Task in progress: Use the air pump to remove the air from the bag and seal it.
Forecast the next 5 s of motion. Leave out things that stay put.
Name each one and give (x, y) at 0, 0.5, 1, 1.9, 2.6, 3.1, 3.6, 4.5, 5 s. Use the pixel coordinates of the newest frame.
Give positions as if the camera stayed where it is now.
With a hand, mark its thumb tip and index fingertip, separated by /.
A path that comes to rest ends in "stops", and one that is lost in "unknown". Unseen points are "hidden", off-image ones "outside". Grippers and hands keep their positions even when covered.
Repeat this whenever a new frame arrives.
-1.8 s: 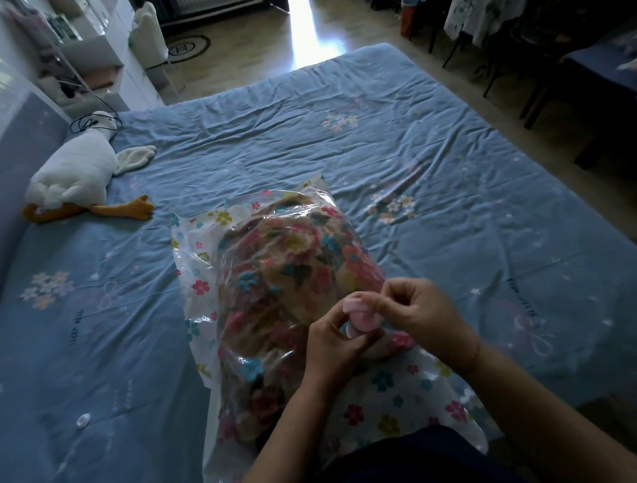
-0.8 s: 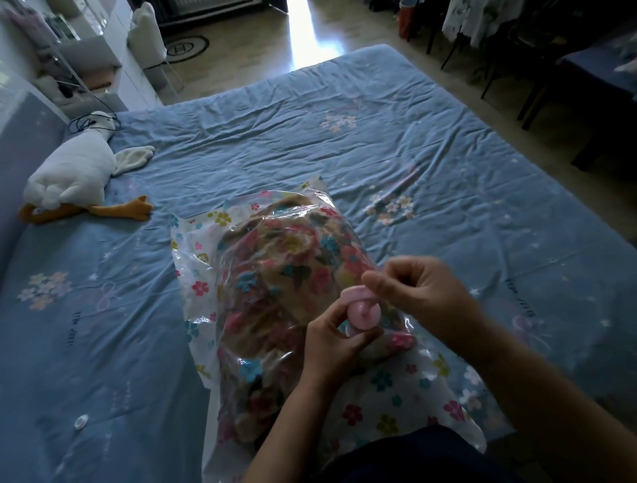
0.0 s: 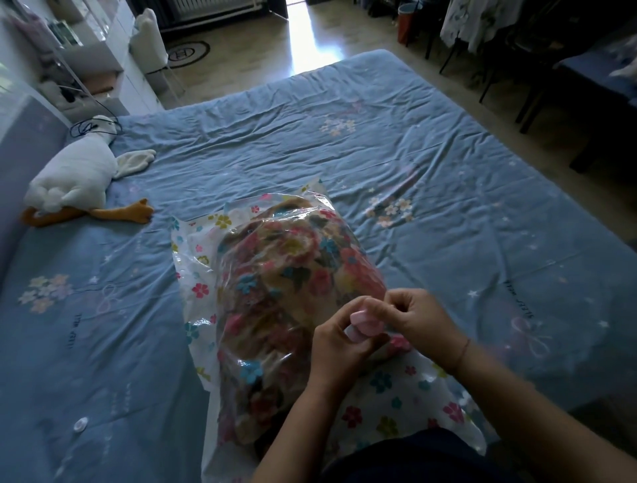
pink hand air pump: (365, 325) (365, 323) (365, 322) (362, 321) (368, 299) (367, 299) (368, 303) stops
left hand: (390, 330)/(373, 301) (388, 328)/(370, 298) (386, 330)/(370, 300) (385, 328)/(369, 298) (381, 325)/(364, 289) (380, 325)/(362, 290) (380, 325)/(365, 293) stops
right hand: (359, 300)/(395, 321) (363, 293)/(394, 316) (363, 294)/(396, 318) (359, 299)/(386, 321) (386, 251)/(421, 280) (384, 253)/(422, 279) (393, 259)/(421, 287) (387, 258)/(408, 283) (384, 264)/(407, 288)

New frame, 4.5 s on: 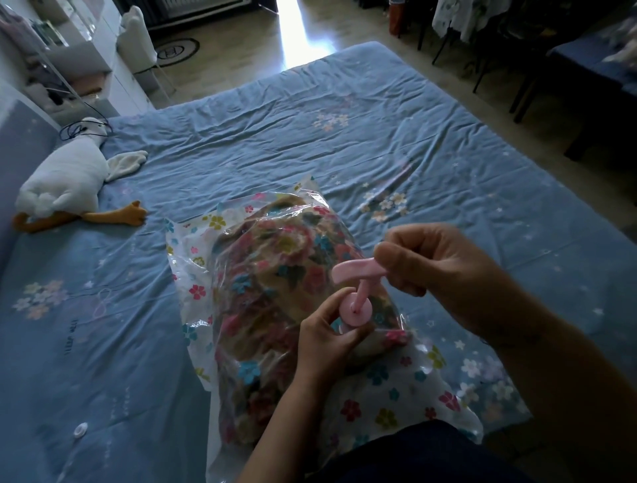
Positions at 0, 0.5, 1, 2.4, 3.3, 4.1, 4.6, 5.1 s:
pink hand air pump: (358, 300) (356, 302) (358, 304) (354, 312) (354, 321) stops
left hand: (372, 322)/(357, 289) (371, 323)/(356, 292) (372, 324)/(357, 294) (376, 325)/(361, 300) (382, 327)/(365, 299) (380, 327)/(363, 297) stops
right hand: (371, 256)/(395, 281) (368, 262)/(394, 285) (367, 266)/(401, 287) (356, 281)/(393, 301) (347, 300)/(384, 314) (350, 296)/(384, 313) (346, 301)/(380, 315) (346, 301)/(378, 319)

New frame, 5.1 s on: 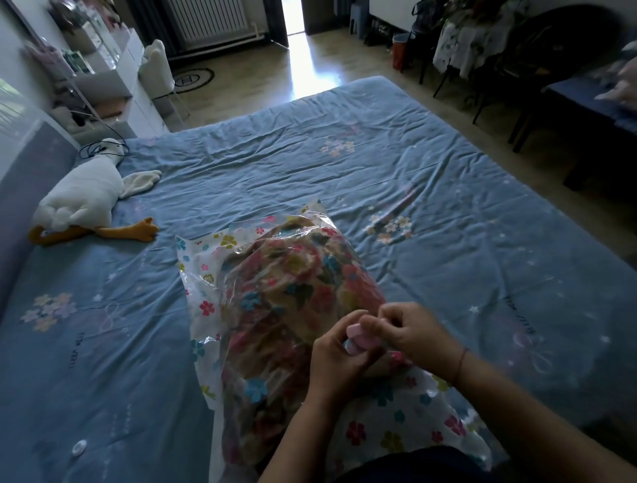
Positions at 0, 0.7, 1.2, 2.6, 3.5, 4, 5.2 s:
pink hand air pump: (361, 339) (363, 316) (365, 310) (365, 314) (364, 317) (365, 315) (361, 332)
left hand: (386, 343)/(372, 314) (379, 338)/(366, 304) (377, 337)/(364, 300) (378, 338)/(366, 304) (378, 337)/(367, 304) (379, 337)/(365, 302) (384, 341)/(373, 309)
right hand: (359, 318)/(390, 336) (369, 267)/(394, 301) (376, 255)/(399, 288) (375, 266)/(394, 289) (367, 273)/(391, 298) (373, 269)/(401, 294) (356, 309)/(385, 326)

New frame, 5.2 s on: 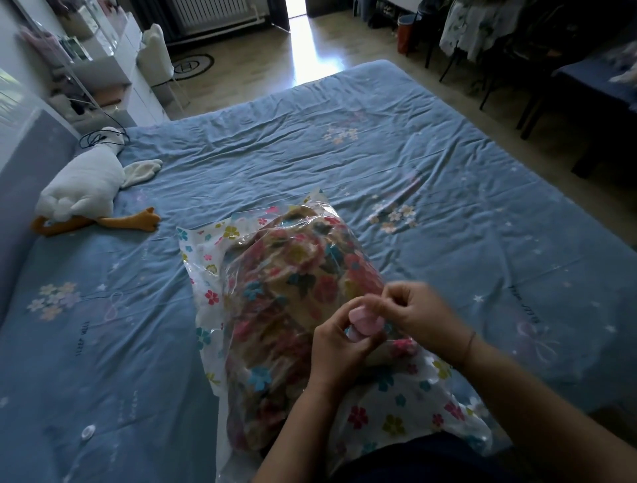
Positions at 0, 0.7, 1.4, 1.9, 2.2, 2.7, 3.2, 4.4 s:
pink hand air pump: (364, 322) (370, 307) (365, 320) (365, 327) (374, 310) (374, 309) (372, 310) (368, 316)
right hand: (359, 298)/(389, 315) (376, 260)/(405, 288) (360, 290)/(393, 314) (362, 304)/(396, 321) (391, 257)/(423, 285) (391, 262)/(424, 290) (388, 265)/(414, 293) (368, 294)/(394, 319)

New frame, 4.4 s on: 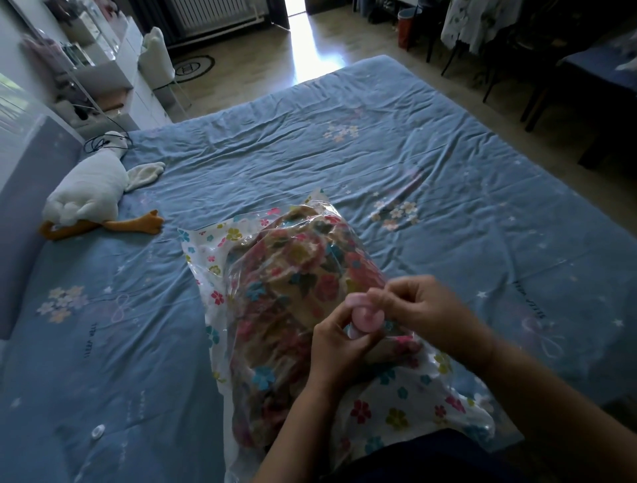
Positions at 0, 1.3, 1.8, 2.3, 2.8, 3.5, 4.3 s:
pink hand air pump: (365, 315) (361, 319) (363, 325) (363, 324) (364, 329) (369, 307) (362, 314)
right hand: (363, 293)/(391, 318) (354, 296)/(389, 315) (363, 310)/(391, 324) (357, 305)/(389, 322) (357, 307)/(388, 325) (378, 250)/(409, 283) (355, 285)/(385, 307)

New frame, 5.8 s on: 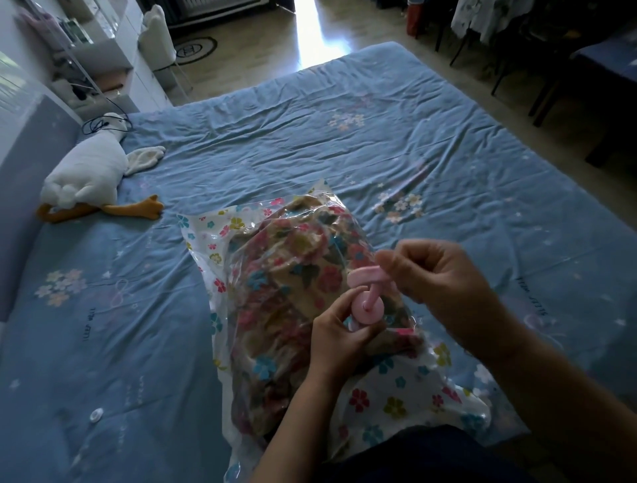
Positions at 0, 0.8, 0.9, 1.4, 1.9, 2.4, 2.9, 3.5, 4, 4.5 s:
pink hand air pump: (368, 301) (366, 316) (365, 303) (367, 300) (368, 298) (371, 295) (370, 296) (366, 302) (365, 304) (364, 309)
right hand: (379, 257)/(404, 288) (363, 291)/(389, 316) (370, 266)/(394, 296) (374, 262)/(404, 290) (381, 260)/(405, 282) (389, 243)/(412, 273) (394, 252)/(410, 275) (373, 262)/(393, 287) (368, 274)/(384, 298) (363, 286)/(380, 308)

